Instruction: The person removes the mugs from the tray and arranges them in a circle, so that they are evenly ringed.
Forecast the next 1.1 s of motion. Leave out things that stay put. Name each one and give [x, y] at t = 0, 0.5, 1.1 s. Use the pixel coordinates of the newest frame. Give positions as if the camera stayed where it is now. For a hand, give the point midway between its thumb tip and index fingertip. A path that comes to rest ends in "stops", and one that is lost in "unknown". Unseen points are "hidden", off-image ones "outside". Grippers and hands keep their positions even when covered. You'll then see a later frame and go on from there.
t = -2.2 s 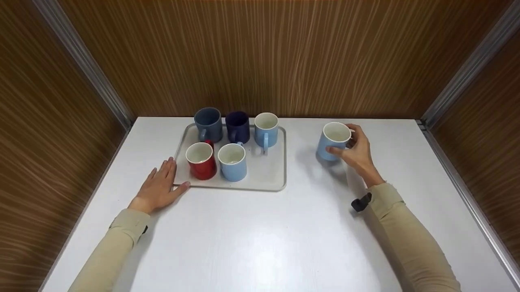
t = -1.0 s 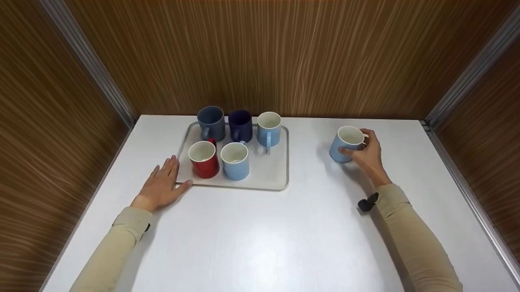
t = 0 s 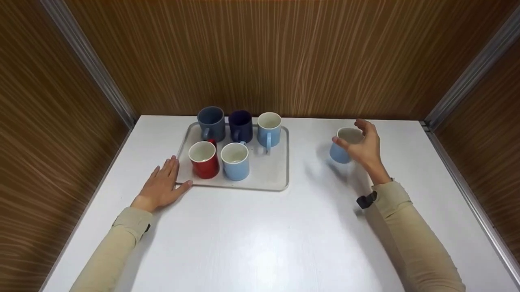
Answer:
right hand: [349, 128] [321, 131] [283, 142]

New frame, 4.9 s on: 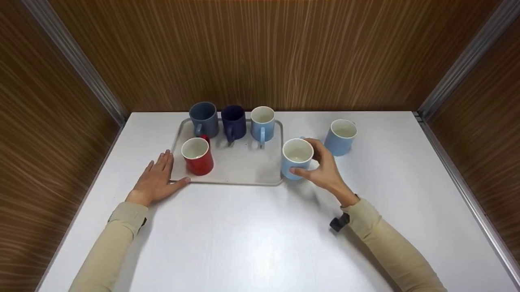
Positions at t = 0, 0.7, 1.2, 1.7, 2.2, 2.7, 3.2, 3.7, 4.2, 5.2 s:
light blue mug: [297, 159] [324, 164] [348, 162] [363, 156] [367, 151] [366, 149] stops
right hand: [299, 154] [328, 158] [355, 156] [370, 150] [375, 145] [373, 143] [373, 142] [371, 130] [317, 125] [218, 148]

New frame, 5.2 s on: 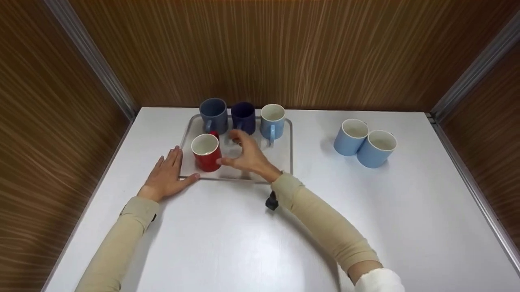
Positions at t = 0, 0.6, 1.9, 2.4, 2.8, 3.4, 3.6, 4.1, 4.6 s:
red mug: [206, 152] [207, 152] [212, 153] [226, 156] [238, 158] [264, 159] [275, 159] [306, 159] [332, 165]
right hand: [228, 145] [213, 148] [218, 146] [231, 150] [243, 153] [269, 153] [280, 152] [309, 152] [337, 159]

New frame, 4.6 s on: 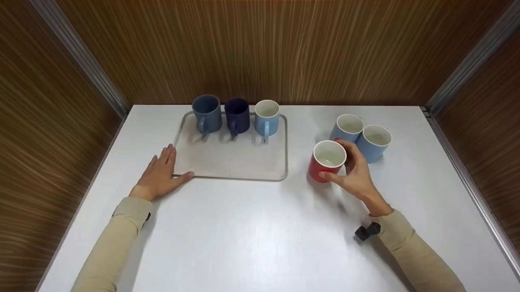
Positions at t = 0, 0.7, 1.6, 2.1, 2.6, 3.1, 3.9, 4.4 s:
red mug: [327, 161] [361, 166] [385, 169] stops
right hand: [332, 155] [367, 160] [393, 161] [396, 160] [395, 158] [394, 159] [368, 132] [322, 116]

